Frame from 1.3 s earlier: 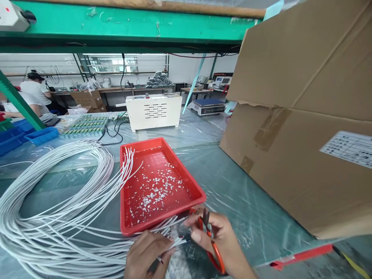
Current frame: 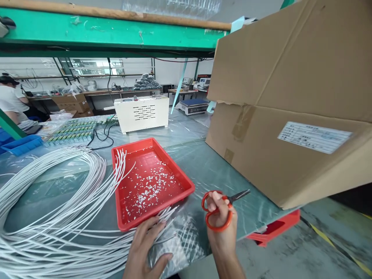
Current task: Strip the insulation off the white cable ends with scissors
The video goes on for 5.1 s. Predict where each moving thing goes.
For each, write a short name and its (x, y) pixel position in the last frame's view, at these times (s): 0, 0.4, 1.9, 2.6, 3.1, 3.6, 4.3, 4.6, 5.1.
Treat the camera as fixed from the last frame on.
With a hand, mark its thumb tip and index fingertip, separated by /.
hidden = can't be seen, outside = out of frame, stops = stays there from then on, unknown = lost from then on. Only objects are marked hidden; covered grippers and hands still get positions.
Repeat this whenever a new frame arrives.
orange-handled scissors: (223, 206) (211, 205) hidden (169, 222) (167, 185) (166, 185) (162, 179) (166, 179) (165, 187)
bunch of white cables: (116, 176) (116, 176) (116, 176) (116, 176) (114, 184) (112, 184) (137, 186) stops
left hand: (168, 248)/(165, 223) (154, 248)/(152, 225) unknown
right hand: (214, 195)/(214, 210) (204, 193)/(206, 208) unknown

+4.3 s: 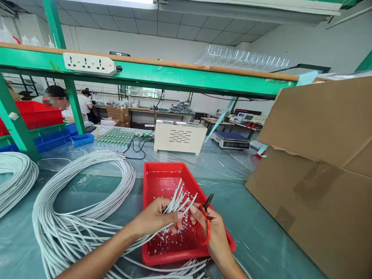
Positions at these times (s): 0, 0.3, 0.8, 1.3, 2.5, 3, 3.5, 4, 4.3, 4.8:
orange-handled scissors: (203, 217) (209, 220) (205, 227) (205, 224) (203, 229) (203, 232) (204, 236) (209, 236) (203, 228) (208, 226)
bunch of white cables: (170, 211) (174, 214) (171, 212) (169, 211) (173, 215) (171, 214) (176, 224) (172, 213) stops
left hand: (185, 215)/(184, 224) (190, 219)/(188, 228) (193, 215)/(192, 210) (189, 209)/(187, 210) (191, 214)/(189, 221) (189, 217)/(189, 221) (184, 218)/(187, 226) (190, 217)/(191, 216) (192, 221)/(193, 209) (192, 223)/(194, 219)
right hand: (190, 211)/(187, 212) (195, 212)/(194, 211) (189, 218)/(189, 218) (195, 214)/(199, 223) (190, 221)/(209, 235) (191, 224)/(210, 238) (194, 225)/(208, 242) (193, 222)/(203, 235) (188, 223)/(192, 221) (191, 215)/(193, 227)

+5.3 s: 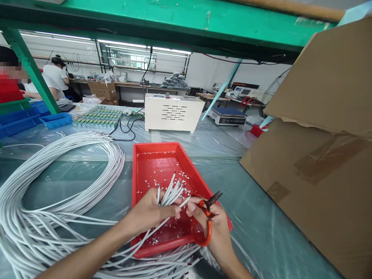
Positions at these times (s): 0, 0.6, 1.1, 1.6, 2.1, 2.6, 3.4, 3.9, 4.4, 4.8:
orange-handled scissors: (205, 217) (208, 216) (206, 216) (207, 214) (205, 220) (217, 221) (205, 219) (218, 203) (206, 205) (210, 216)
bunch of white cables: (166, 202) (164, 202) (166, 203) (166, 204) (168, 208) (169, 211) (170, 216) (165, 203) stops
right hand: (186, 206)/(185, 205) (187, 207)/(187, 203) (188, 206)/(187, 203) (191, 205)/(191, 204) (206, 216)/(195, 219) (198, 219)/(205, 229) (192, 211)/(196, 219) (202, 195)/(207, 206) (193, 197)/(198, 204) (189, 209)/(188, 205)

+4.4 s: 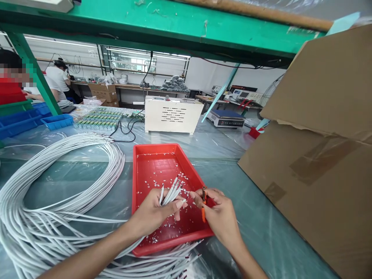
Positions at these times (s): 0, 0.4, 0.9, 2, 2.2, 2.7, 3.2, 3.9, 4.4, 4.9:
orange-handled scissors: (204, 205) (208, 214) (209, 211) (198, 232) (190, 238) (192, 239) (193, 240) (198, 226) (210, 212) (215, 219)
bunch of white cables: (166, 200) (167, 202) (168, 202) (165, 206) (159, 205) (148, 199) (153, 199) (158, 199) (134, 173) (135, 178)
single white cable: hidden hidden hidden hidden hidden hidden hidden (155, 232) (157, 234) (157, 216)
left hand: (186, 202)/(184, 215) (187, 206)/(187, 214) (189, 204)/(188, 219) (188, 207)/(184, 229) (182, 206)/(178, 219) (168, 195)/(171, 208) (172, 197)/(170, 213) (175, 197)/(174, 214) (150, 169)/(145, 156) (189, 213)/(195, 214)
right hand: (191, 197)/(197, 203) (188, 208)/(187, 203) (190, 202)/(191, 207) (188, 226)/(176, 226) (181, 233)/(168, 233) unknown

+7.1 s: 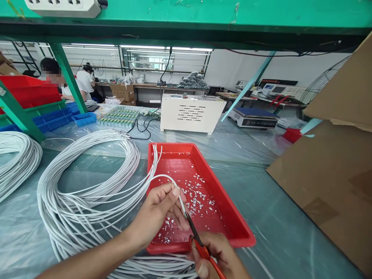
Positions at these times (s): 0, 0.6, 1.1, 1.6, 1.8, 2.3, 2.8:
orange-handled scissors: hidden (225, 241) (221, 240) (223, 242) (221, 244) (227, 235) (229, 218)
single white cable: (160, 176) (165, 200) (166, 211) (167, 213) (167, 211) (167, 200) (171, 197)
left hand: (184, 189)/(187, 204) (194, 211)/(198, 219) (192, 219)/(202, 222) (196, 222)/(205, 221) (197, 220)/(203, 221) (200, 209)/(198, 208) (196, 201)/(201, 198)

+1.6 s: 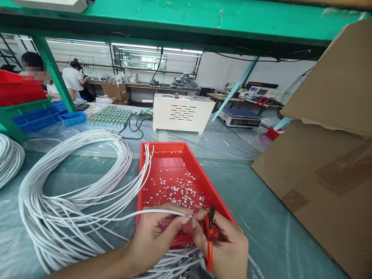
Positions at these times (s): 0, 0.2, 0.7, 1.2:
orange-handled scissors: (209, 234) (207, 236) (213, 227) (215, 212)
single white cable: (157, 211) (157, 209) (157, 198) (161, 195)
left hand: (184, 217)/(193, 216) (186, 215)/(192, 216) (188, 204)/(187, 204) (184, 197)/(189, 195)
right hand: (198, 224)/(194, 221) (195, 222)/(194, 226) (200, 215)/(199, 216) (199, 204)/(200, 207)

